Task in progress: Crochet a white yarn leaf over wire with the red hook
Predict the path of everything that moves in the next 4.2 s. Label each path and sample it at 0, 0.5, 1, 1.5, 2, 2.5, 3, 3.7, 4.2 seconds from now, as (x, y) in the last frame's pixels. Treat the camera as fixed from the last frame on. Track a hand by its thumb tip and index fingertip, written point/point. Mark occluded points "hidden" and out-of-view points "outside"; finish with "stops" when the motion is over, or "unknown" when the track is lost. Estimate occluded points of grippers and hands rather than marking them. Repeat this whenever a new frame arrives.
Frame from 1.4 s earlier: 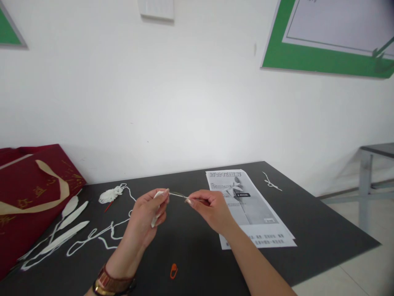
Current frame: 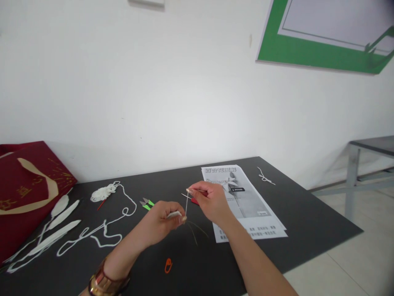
white crocheted leaf with wire stem and yarn tail: (174, 215) (177, 213) (169, 204) (169, 204) (161, 206) (157, 213) (165, 213) (171, 210) (165, 201)
left hand: (187, 219)/(184, 226) (193, 217)/(189, 221) (182, 199)/(182, 208) (181, 196)/(183, 208) (176, 194)/(177, 205) (173, 193)/(172, 204) (182, 203)/(178, 219) (177, 205)/(178, 216) (174, 198)/(173, 200)
right hand: (189, 190)/(187, 193) (185, 192)/(182, 194) (185, 199)/(182, 201) (187, 201)/(182, 208) (188, 189)/(179, 190) (172, 214)/(170, 196) (175, 210)/(179, 216) (180, 201)/(177, 205) (178, 206)/(175, 214)

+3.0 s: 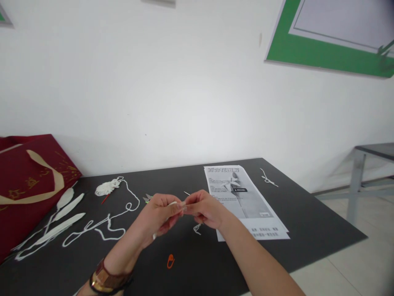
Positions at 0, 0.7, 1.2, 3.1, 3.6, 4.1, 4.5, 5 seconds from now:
white crocheted leaf with wire stem and yarn tail: (169, 210) (174, 207) (169, 197) (167, 197) (167, 197) (179, 210) (175, 208) (172, 202)
red crochet hook: (192, 197) (192, 200) (191, 196) (198, 194) (200, 196) (200, 198) stops
left hand: (186, 200)/(182, 216) (180, 202)/(181, 213) (178, 195)/(177, 197) unknown
right hand: (179, 207)/(182, 213) (184, 198)/(180, 202) (182, 203)/(178, 211) (186, 192)/(185, 195) (186, 193)/(182, 195) (191, 202)/(190, 204) (189, 196)/(188, 200) (194, 185)/(191, 184)

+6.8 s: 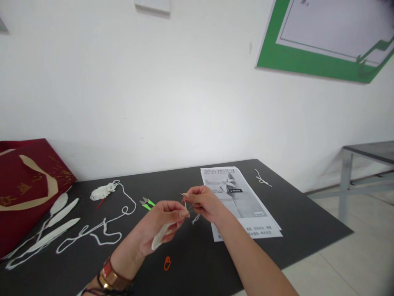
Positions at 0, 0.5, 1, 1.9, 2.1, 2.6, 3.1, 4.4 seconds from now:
white crocheted leaf with wire stem and yarn tail: (161, 234) (167, 238) (161, 223) (160, 232) (161, 234) (162, 203) (149, 215) (161, 227)
left hand: (189, 212)/(184, 217) (192, 216)/(188, 223) (182, 200)/(179, 208) (186, 206)/(183, 215) (189, 209)/(186, 223) (175, 200)/(175, 203) (169, 195)/(170, 192) (183, 199)/(178, 207)
right hand: (183, 194)/(187, 202) (174, 198)/(177, 203) (181, 195)/(179, 194) (193, 181)/(170, 194) (180, 196)/(170, 212) (180, 203)/(179, 209) (178, 197)/(179, 208) (179, 194)/(177, 199)

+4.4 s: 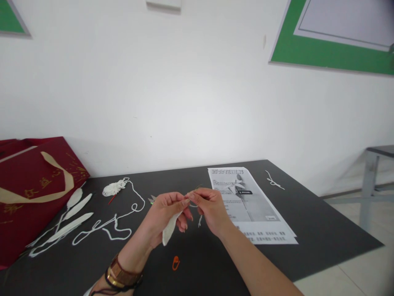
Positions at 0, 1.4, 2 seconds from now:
white crocheted leaf with wire stem and yarn tail: (171, 227) (175, 219) (170, 224)

